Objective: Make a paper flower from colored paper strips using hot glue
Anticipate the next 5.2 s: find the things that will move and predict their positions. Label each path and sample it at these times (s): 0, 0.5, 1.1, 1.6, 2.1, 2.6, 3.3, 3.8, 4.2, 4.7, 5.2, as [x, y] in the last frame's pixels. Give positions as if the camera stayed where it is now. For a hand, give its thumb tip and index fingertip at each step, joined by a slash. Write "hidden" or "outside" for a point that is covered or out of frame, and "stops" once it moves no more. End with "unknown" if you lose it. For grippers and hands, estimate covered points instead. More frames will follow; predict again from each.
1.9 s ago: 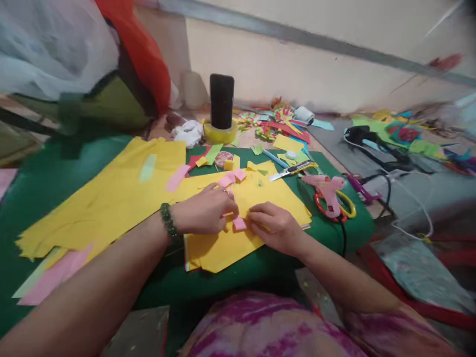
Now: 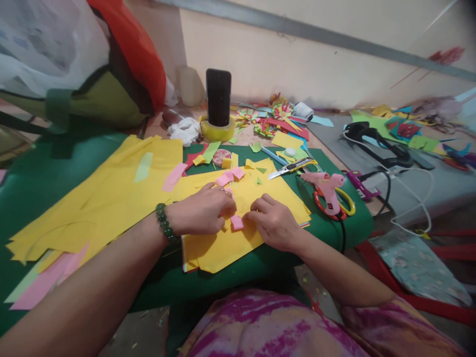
left hand: [219, 217]/[228, 224] [218, 216]/[228, 216] [221, 215]/[232, 214] [219, 215]/[232, 213] [217, 216]/[227, 223] [219, 217]/[223, 227] [220, 218]/[222, 227] [220, 218]/[223, 227] [220, 219]/[224, 227] [219, 218]/[225, 227] [221, 214]/[231, 215]
right hand: [254, 214]/[245, 219] [251, 214]/[245, 220] [257, 210]/[244, 213] [251, 216]/[244, 221] [250, 215]/[248, 217] [246, 215]/[247, 219] [244, 219]/[248, 222] [252, 224]/[242, 222] [250, 216]/[242, 220] [251, 214]/[243, 217] [258, 217]/[246, 205]

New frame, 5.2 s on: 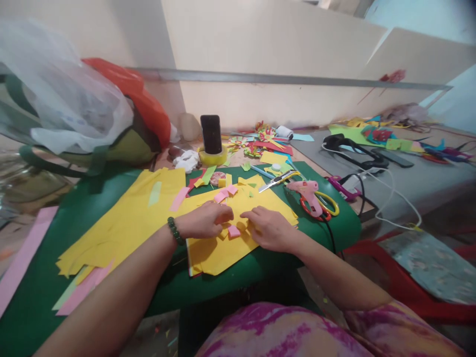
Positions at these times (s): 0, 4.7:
left hand: [220, 225]/[229, 226] [218, 230]/[221, 239]

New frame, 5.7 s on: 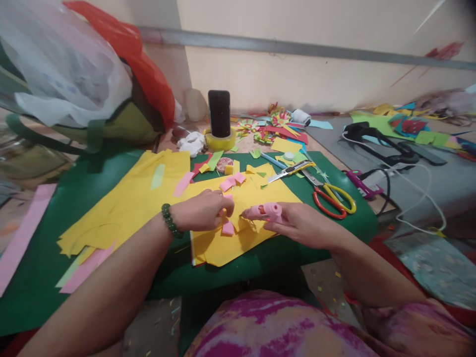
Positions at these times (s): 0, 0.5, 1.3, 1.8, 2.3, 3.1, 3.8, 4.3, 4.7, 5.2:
folded pink paper petal: [239, 178] [239, 178] [239, 178] [239, 178] [239, 178] [237, 179] [223, 169] [231, 143] [363, 103] [222, 173]
left hand: [221, 215]/[228, 220] [220, 213]/[229, 217] [205, 200]/[225, 209] [198, 180]/[214, 186] [199, 186]/[217, 193] [196, 171]/[210, 172] [229, 179]/[224, 148] [210, 169]/[211, 170] [193, 163]/[195, 164] [225, 189]/[231, 157]

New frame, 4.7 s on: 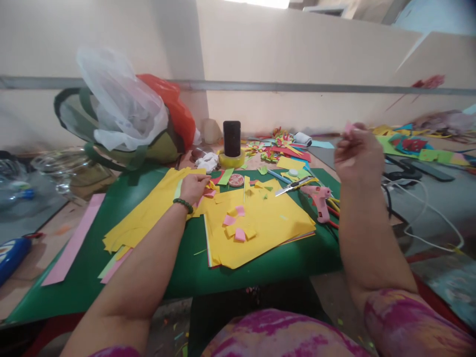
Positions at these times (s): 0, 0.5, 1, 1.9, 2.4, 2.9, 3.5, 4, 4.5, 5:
folded pink paper petal: [348, 130] [238, 184] [280, 133] [296, 159] [253, 221] [252, 222] [252, 224] stops
left hand: [209, 178]/[210, 179] [239, 198]/[244, 173] [192, 163]/[186, 164] [206, 164]/[207, 164] [231, 220]/[241, 229] [233, 220]/[241, 231] [235, 222]/[242, 232] stops
right hand: [346, 132]/[335, 126] [237, 182]/[240, 175] [279, 132]/[286, 128] [293, 159]/[297, 157] [252, 218]/[258, 217] [255, 220]/[257, 220] [254, 222]/[256, 223] [263, 212]/[257, 214] [261, 231]/[254, 224] [260, 230]/[254, 227]

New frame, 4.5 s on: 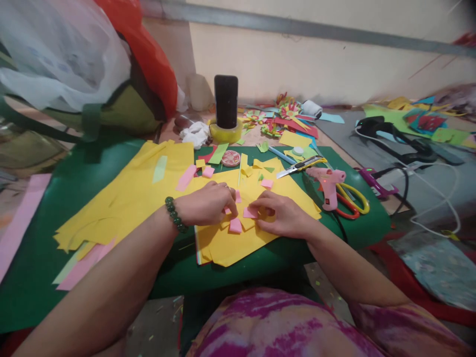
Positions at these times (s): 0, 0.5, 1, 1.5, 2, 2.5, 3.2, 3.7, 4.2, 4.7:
pink and yellow paper flower: [237, 215] [238, 216] [238, 217] [238, 217] [238, 217] [238, 217] [238, 216] [232, 212] [235, 218] [231, 183]
folded pink paper petal: [250, 213] [250, 214] [248, 213] [248, 214] hidden hidden hidden [248, 216] [246, 228] hidden
left hand: [229, 214]/[234, 224] [229, 213]/[234, 223] [233, 215]/[236, 223] [231, 215]/[236, 224] [232, 214]/[235, 223] [230, 215]/[236, 223] [222, 211]/[234, 221] [222, 183]/[209, 188] [228, 207]/[227, 198] [234, 196]/[244, 161]
right hand: [258, 220]/[249, 211] [257, 219]/[249, 215] [260, 219]/[246, 218] [257, 221]/[248, 220] [256, 218]/[250, 219] [254, 214]/[249, 218] [257, 215]/[249, 217] [254, 215]/[250, 203] [262, 214]/[256, 202] [238, 194]/[222, 165]

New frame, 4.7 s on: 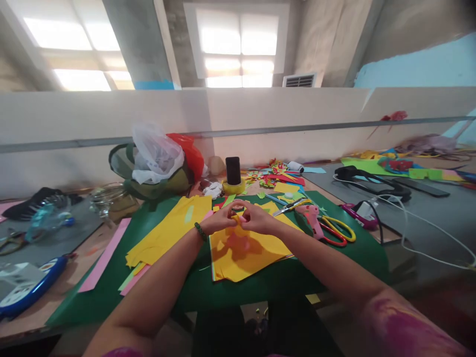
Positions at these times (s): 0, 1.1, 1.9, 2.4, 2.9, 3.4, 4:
pink and yellow paper flower: [238, 218] [241, 210] [238, 209] [237, 213] [245, 235] stops
left hand: [240, 227]/[247, 204] [241, 212]/[239, 203] [244, 214]/[238, 207] [219, 189]/[216, 191] [216, 183]/[214, 193] [210, 182]/[208, 190] [203, 178]/[206, 191]
right hand: [243, 226]/[232, 207] [247, 208]/[246, 196] [244, 215]/[241, 201] [246, 216]/[241, 203] [245, 204]/[255, 213] [271, 183]/[267, 186] [269, 183]/[265, 186]

